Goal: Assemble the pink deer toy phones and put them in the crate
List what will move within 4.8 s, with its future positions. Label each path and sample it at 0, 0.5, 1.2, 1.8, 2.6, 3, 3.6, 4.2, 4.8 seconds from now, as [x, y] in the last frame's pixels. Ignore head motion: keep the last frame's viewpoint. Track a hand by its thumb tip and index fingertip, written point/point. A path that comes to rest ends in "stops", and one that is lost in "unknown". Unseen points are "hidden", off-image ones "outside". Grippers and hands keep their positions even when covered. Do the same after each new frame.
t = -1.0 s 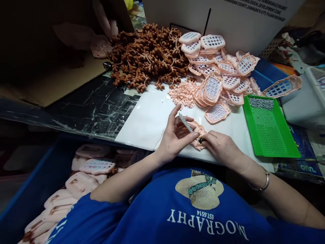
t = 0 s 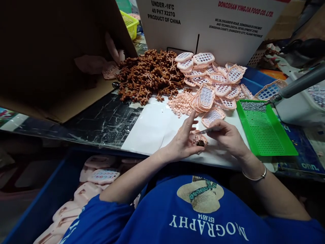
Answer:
pink toy phone back shell: [199, 140] [199, 142] [194, 137] [193, 135] [204, 143] stops
green circuit board with keypad: [211, 129] [215, 131] [214, 137] [216, 133] [221, 136] [218, 140] [221, 138] [220, 147] [214, 137]
left hand: [206, 150]/[196, 110] [203, 139]/[199, 142] [198, 143]/[197, 143] [199, 144]/[197, 145] [203, 144]/[203, 145] [204, 145]/[204, 146] [204, 144]/[199, 148] [203, 144]/[203, 143] [202, 145]/[201, 146]
right hand: [207, 133]/[209, 130] [210, 134]/[211, 135] [209, 140]/[213, 140] [212, 137]/[215, 136] [218, 140]/[220, 138] [215, 144]/[217, 141] [217, 142]/[220, 141] [218, 148]/[217, 146] [213, 141]/[215, 134]

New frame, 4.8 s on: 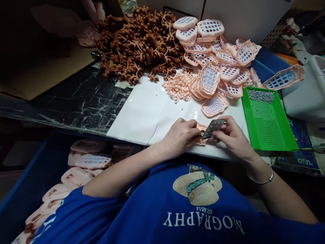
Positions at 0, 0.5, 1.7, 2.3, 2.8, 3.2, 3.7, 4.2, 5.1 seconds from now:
pink toy phone back shell: [202, 133] [201, 133] [201, 136] [201, 137] [199, 137] [188, 135] [190, 140] [187, 139] [186, 139]
green circuit board with keypad: [214, 128] [209, 126] [205, 126] [203, 125] [201, 126] [195, 128] [190, 136] stops
left hand: [200, 137]/[198, 137] [200, 136]/[197, 137] [200, 137]/[199, 135] [202, 137]/[200, 137] [198, 136]/[199, 137] [184, 141]/[189, 117] [190, 148]/[186, 116] [191, 148]/[184, 117] [191, 148]/[185, 119]
right hand: [212, 132]/[216, 125] [209, 128]/[208, 123] [207, 127]/[202, 119] [205, 126]/[202, 120] [204, 126]/[200, 122] [196, 127]/[193, 123] [194, 133]/[188, 131] [194, 142]/[186, 130] [194, 142]/[186, 132]

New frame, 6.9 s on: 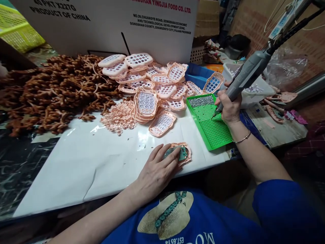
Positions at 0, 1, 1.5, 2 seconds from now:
grey electric screwdriver: [245, 77] [228, 109] [219, 108] [217, 103]
left hand: [180, 164]/[180, 158] [182, 165]/[179, 162] stops
right hand: [219, 91]/[225, 87] [189, 129]/[197, 110] [182, 131]/[188, 113] [179, 134]/[186, 127]

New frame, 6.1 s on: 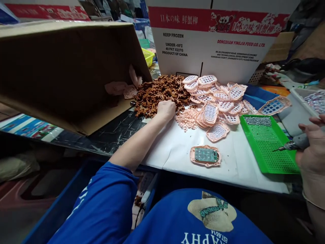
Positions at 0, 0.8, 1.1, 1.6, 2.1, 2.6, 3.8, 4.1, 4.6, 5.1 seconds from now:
pink toy phone back shell: [205, 156] [205, 156] [205, 156] [214, 156] [215, 156] [215, 157] [215, 157] [213, 157] [193, 155] [213, 150]
green circuit board with keypad: [205, 155] [205, 155] [208, 155] [213, 156] [214, 156] [214, 157] [214, 158] [213, 158] [193, 153] hidden
pink keypad front shell: [218, 132] [218, 132] [218, 132] [218, 132] [218, 132] [218, 132] [218, 132] [218, 132] [219, 130] [226, 153]
brown plastic antlers: hidden [182, 126] [228, 151] [227, 158] [229, 158] [226, 157] [223, 157] [223, 157] [210, 152] [209, 133]
left hand: [177, 107]/[176, 110] [187, 119]/[182, 124] [223, 160]/[221, 155] [215, 164]/[217, 149] [215, 163]/[218, 149] [214, 163]/[218, 150] [214, 164]/[218, 151] [215, 167]/[217, 150] [199, 164]/[197, 141] [217, 148]/[218, 137]

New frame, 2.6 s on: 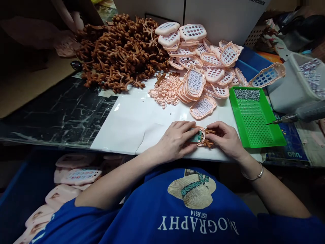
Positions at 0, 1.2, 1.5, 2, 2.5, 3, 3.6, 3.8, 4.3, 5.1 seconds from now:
pink toy phone back shell: [198, 137] [198, 138] [195, 138] [172, 137] [195, 131] [207, 122] [195, 123] [195, 122] [196, 124] [195, 129]
green circuit board with keypad: [197, 137] [196, 138] [195, 138] [172, 135] hidden hidden hidden hidden hidden hidden
pink keypad front shell: [203, 108] [203, 108] [203, 108] [203, 106] [210, 134] [195, 128] [192, 130] [192, 131] [193, 133] hidden
brown plastic antlers: [210, 137] [206, 137] [206, 137] [191, 133] [190, 110] [198, 106] [188, 110] [189, 109] [186, 110] [187, 118]
left hand: [196, 145]/[201, 130] [196, 145]/[201, 131] [197, 149]/[200, 130] [178, 148]/[175, 121] [199, 130]/[201, 115] [183, 126]/[175, 107] [174, 126]/[169, 112] [174, 126]/[170, 113] [189, 127]/[195, 118] [190, 136]/[191, 128]
right hand: [205, 135]/[208, 130] [206, 138]/[206, 133] [204, 141]/[203, 137] [195, 124]/[191, 118] [205, 148]/[210, 119] [199, 130]/[205, 108] [190, 129]/[196, 112] [189, 130]/[195, 112] [192, 133]/[196, 111] [194, 142]/[203, 115]

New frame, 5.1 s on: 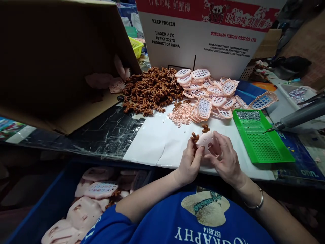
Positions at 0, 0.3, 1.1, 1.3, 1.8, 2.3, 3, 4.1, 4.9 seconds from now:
pink toy phone back shell: [206, 142] [210, 149] [210, 151] [211, 152] [205, 145] [209, 152] [202, 143] [213, 152] [211, 184]
brown plastic antlers: [200, 133] [206, 139] [202, 140] [203, 138] [194, 136] [204, 144] [196, 131] [212, 142] [215, 169]
left hand: [203, 147]/[204, 141] [205, 154]/[208, 143] [206, 152]/[204, 148] [207, 150]/[204, 147] [196, 147]/[197, 139] [206, 155]/[206, 143] [207, 140]/[202, 132] [211, 152]/[213, 146] [213, 177]/[216, 178]
right hand: [207, 153]/[213, 131] [214, 143]/[209, 137] [211, 144]/[207, 141] [212, 143]/[209, 142] [211, 151]/[210, 143] [214, 150]/[211, 144] [200, 159]/[207, 135] [216, 150]/[213, 144] [216, 179]/[212, 172]

